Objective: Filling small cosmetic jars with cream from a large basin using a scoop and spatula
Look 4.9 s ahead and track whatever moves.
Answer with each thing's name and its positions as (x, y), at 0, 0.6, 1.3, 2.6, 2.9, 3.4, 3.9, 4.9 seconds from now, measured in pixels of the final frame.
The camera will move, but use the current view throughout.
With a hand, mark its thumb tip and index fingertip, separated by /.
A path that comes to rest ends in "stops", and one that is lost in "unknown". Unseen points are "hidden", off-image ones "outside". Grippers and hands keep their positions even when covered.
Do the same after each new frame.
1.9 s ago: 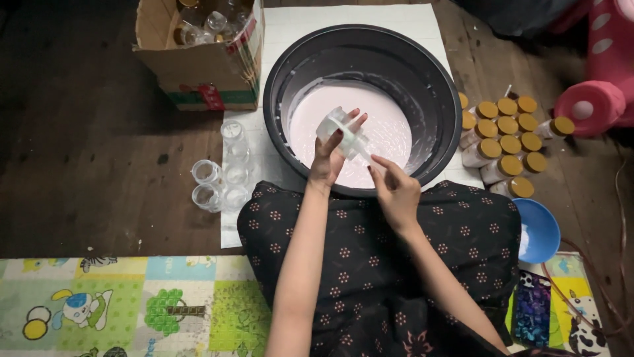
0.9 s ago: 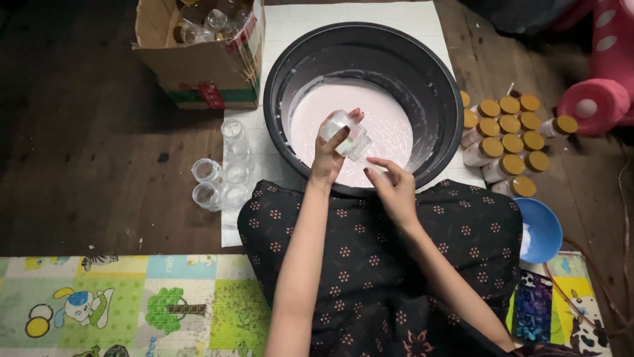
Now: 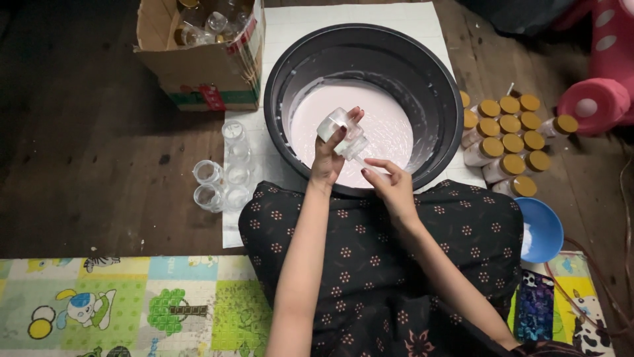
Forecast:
small clear plastic jar: (342, 134) (355, 130) (357, 130) (320, 123) (321, 126) (323, 123) (333, 130) (323, 124)
green spatula with clear handle: (361, 160) (375, 151) (375, 148) (386, 171) (383, 175) (382, 157) (363, 135) (371, 151)
left hand: (344, 129)/(343, 110) (349, 130)/(344, 107) (351, 131)/(342, 104) (299, 117)/(310, 107) (298, 118)/(311, 109) (307, 116)/(316, 112) (319, 118)/(330, 114) (307, 115)/(317, 110)
right hand: (363, 172)/(365, 159) (376, 165)/(383, 151) (387, 160)/(382, 154) (408, 190)/(400, 179) (404, 193)/(395, 181) (410, 184)/(396, 173) (401, 146)/(377, 140) (402, 178)/(390, 163)

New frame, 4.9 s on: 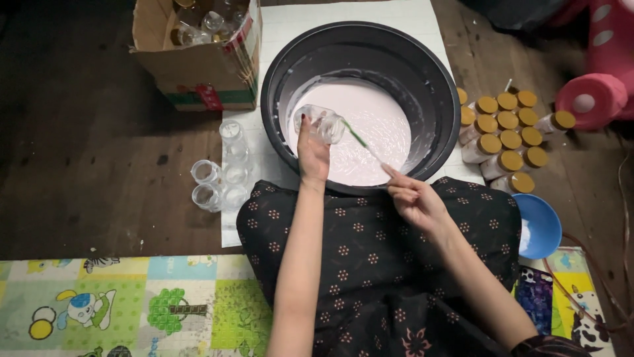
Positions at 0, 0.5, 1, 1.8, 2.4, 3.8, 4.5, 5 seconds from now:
green spatula with clear handle: (369, 150) (389, 171) (385, 147) (403, 151) (394, 163) (346, 139) (349, 132) (345, 146)
left hand: (303, 115)/(313, 109) (299, 114)/(312, 110) (316, 115)/(325, 115) (313, 112)/(314, 116) (310, 113)/(317, 122) (303, 115)/(317, 111) (305, 115)/(317, 111) (337, 122)/(324, 112)
right hand: (399, 176)/(388, 162) (418, 195)/(401, 176) (415, 169)/(397, 158) (435, 180)/(419, 161) (422, 191)/(406, 175) (370, 156)/(353, 147) (381, 151)/(357, 135) (373, 161)/(362, 149)

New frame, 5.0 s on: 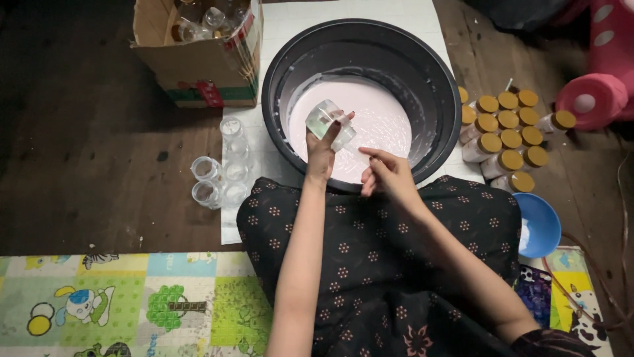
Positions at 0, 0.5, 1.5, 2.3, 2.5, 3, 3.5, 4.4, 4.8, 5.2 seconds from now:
small clear plastic jar: (331, 125) (334, 121) (345, 122) (345, 127) (352, 123) (347, 131) (359, 124) (352, 128) (348, 133) (347, 135)
green spatula with clear handle: (346, 144) (356, 135) (359, 141) (360, 143) (369, 140) (360, 152) (372, 141) (365, 145) (367, 145) (361, 150)
left hand: (338, 121)/(325, 110) (334, 121)/(320, 98) (341, 126)/(329, 99) (341, 129)/(332, 106) (348, 129)/(338, 101) (347, 130)/(337, 112) (352, 133)/(345, 101) (344, 130)/(340, 104) (341, 131)/(337, 102) (342, 129)/(342, 110)
right hand: (374, 160)/(363, 147) (391, 149)/(375, 137) (391, 154)/(377, 143) (382, 152)/(376, 153) (382, 152)/(383, 143) (374, 163)/(371, 156) (392, 151)/(384, 151) (387, 156)/(379, 154) (377, 157)/(379, 152) (380, 158)/(377, 159)

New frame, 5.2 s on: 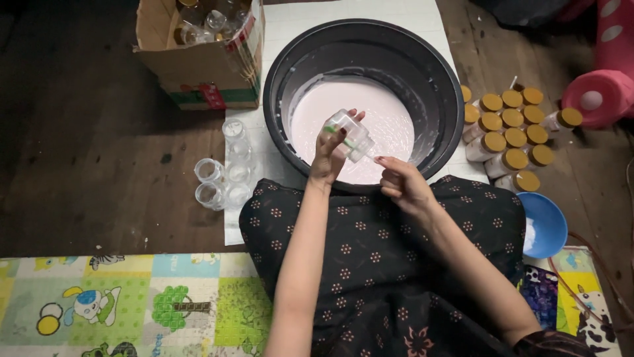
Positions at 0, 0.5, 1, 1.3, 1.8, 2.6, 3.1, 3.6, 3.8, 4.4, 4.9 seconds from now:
small clear plastic jar: (349, 136) (353, 134) (346, 133) (360, 125) (343, 136) (356, 122) (349, 136) (352, 127) (344, 134) (351, 128) (337, 135)
green spatula with clear handle: (363, 151) (371, 145) (357, 155) (377, 142) (361, 158) (379, 144) (367, 159) (376, 144) (365, 156) (368, 145) (354, 159)
left hand: (344, 130)/(344, 111) (349, 135)/(347, 103) (338, 128)/(339, 110) (344, 133)/(344, 104) (339, 130)/(342, 113) (343, 125)/(343, 102) (344, 133)/(341, 112) (341, 127)/(346, 103) (341, 131)/(334, 107) (346, 132)/(339, 103) (331, 132)/(337, 115)
right hand: (382, 158)/(378, 160) (384, 153)/(385, 149) (374, 157)/(377, 163) (394, 149)/(391, 153) (368, 161)/(369, 159) (383, 155)/(386, 146) (379, 170)/(378, 159) (381, 159)/(387, 149) (371, 171)/(375, 160) (386, 156)/(382, 152) (360, 172)/(364, 162)

